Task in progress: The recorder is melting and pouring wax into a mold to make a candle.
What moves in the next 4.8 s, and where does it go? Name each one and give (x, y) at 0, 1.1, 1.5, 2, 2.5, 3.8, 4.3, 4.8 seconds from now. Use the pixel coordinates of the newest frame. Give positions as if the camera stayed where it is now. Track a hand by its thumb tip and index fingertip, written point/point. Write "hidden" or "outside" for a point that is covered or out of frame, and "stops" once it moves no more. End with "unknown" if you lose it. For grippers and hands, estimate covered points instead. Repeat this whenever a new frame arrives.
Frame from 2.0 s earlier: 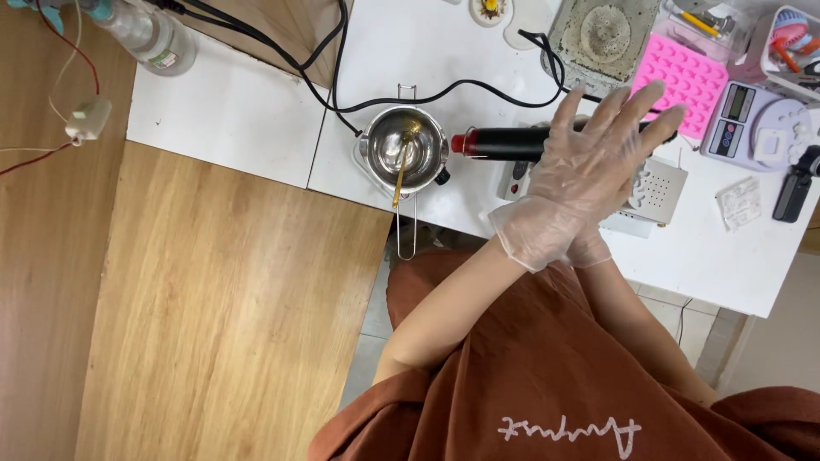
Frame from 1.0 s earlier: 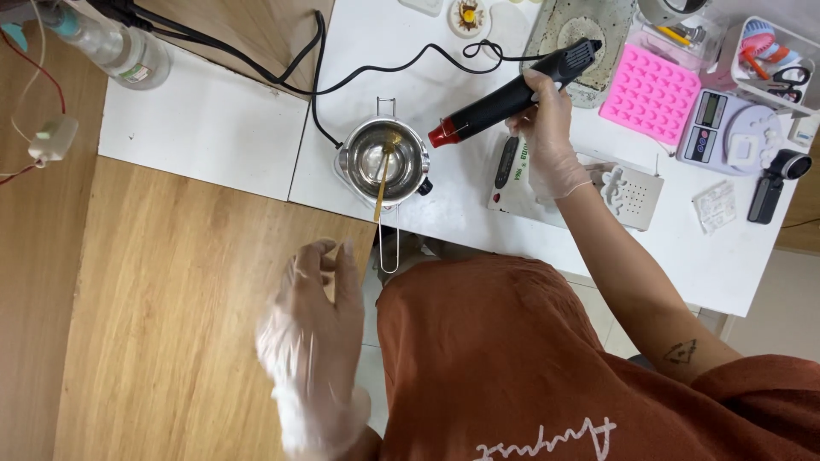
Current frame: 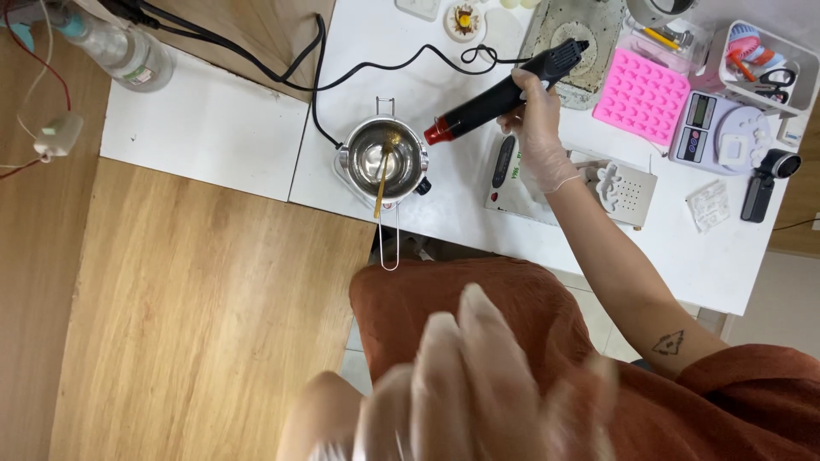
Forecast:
black heat gun with red nozzle: (505, 95) (514, 109) (526, 128) (522, 131) (516, 123) (511, 113) stops
left hand: (454, 386)/(418, 365) (361, 284)/(345, 303) (379, 255)/(362, 269) (410, 224)/(426, 224) (425, 224)/(440, 225) stops
right hand: (520, 74)/(520, 85) (531, 87)/(525, 102) (545, 106)/(542, 115) (543, 109)/(537, 119) (539, 104)/(534, 113) (532, 90)/(525, 103) stops

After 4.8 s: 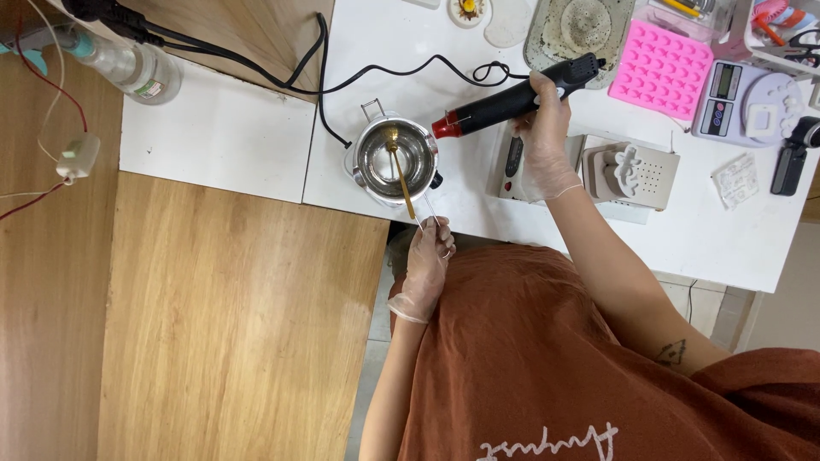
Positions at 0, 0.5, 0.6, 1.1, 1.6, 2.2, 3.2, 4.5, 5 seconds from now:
black heat gun with red nozzle: (516, 100) (517, 108) (518, 108) (518, 105) (521, 118) (522, 126) (521, 125) (526, 117) (536, 107)
left hand: (432, 221)/(445, 225) (431, 220)/(445, 223) (431, 219)/(445, 223) (431, 219)/(444, 224) (432, 214)/(448, 216) (438, 204)/(455, 202) (438, 203)/(457, 202) (432, 206)/(452, 204) (435, 220)/(437, 215)
right hand: (537, 77)/(536, 87) (540, 81)/(534, 94) (540, 81)/(534, 95) (539, 80)/(532, 93) (541, 94)/(536, 103) (542, 106)/(540, 113) (539, 105)/(540, 113) (546, 94)/(543, 100) (558, 82)/(553, 89)

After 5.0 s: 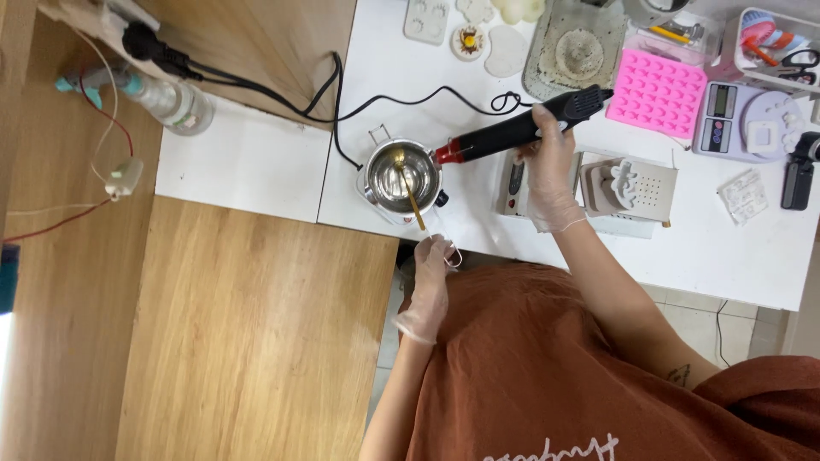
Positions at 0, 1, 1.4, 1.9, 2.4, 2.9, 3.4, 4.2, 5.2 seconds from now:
black heat gun with red nozzle: (521, 129) outside outside (219, 413) (252, 312) (231, 280) (267, 322) stops
steel melting pot with wire handle: (402, 178) (397, 153) (397, 153) (397, 153) (397, 153) (397, 153) (386, 171) (480, 181) (589, 203)
long gold spoon: (410, 193) (405, 167) (405, 167) (405, 167) (405, 167) (405, 167) (393, 191) (481, 199) (593, 239)
left hand: (438, 240)/(441, 237) (331, 325)/(331, 283) outside (224, 344)/(225, 334) (256, 274)/(245, 287) (232, 245)/(222, 267) (402, 239)/(427, 222) (497, 257)/(525, 263) (594, 294)/(583, 319)
right hand: (543, 108)/(541, 114) (454, 281)/(402, 261) (384, 430)/(332, 361) (407, 363)/(394, 356) (477, 284)/(461, 281) (481, 285)/(464, 281) (513, 253)/(497, 246) (644, 271)/(639, 235) (625, 285)/(633, 286)

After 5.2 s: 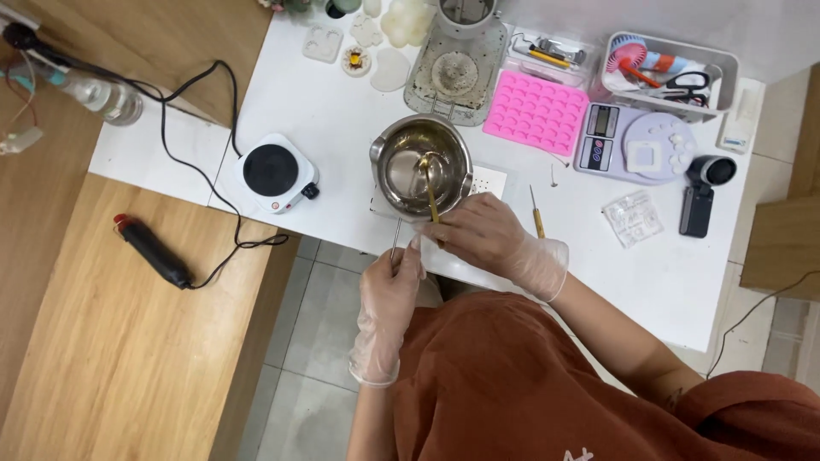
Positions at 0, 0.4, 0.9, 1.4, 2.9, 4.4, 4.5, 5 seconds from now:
steel melting pot with wire handle: (422, 166) (382, 146) (391, 137) (388, 141) (395, 147) stops
long gold spoon: (432, 200) (452, 150) (452, 134) (450, 134) stops
left hand: (417, 243)/(419, 272) (384, 223)/(381, 246) (384, 211)/(381, 233) (386, 211)/(382, 234) (392, 218)/(388, 239) (389, 221)/(382, 235) stops
right hand: (440, 234)/(425, 224) (482, 157)/(474, 146) (494, 130)/(479, 124) (488, 124)/(470, 122) (473, 128)/(457, 128) stops

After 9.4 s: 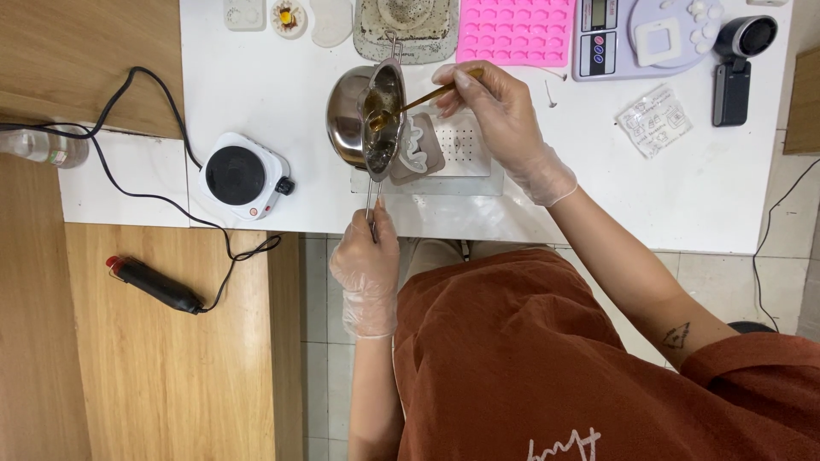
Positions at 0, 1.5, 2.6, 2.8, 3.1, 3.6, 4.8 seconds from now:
steel melting pot with wire handle: (366, 118) (366, 116) (364, 115) (362, 115) (361, 114) (355, 114) (351, 110)
long gold spoon: (425, 97) (424, 98) (424, 98) (424, 98) (424, 98) (457, 89) (469, 95)
right hand: (461, 77)/(439, 81) (460, 77)/(438, 80) (458, 77)/(438, 81) (458, 78)/(438, 81) (461, 78)/(440, 80) (504, 63)/(477, 72) (514, 69)/(490, 80)

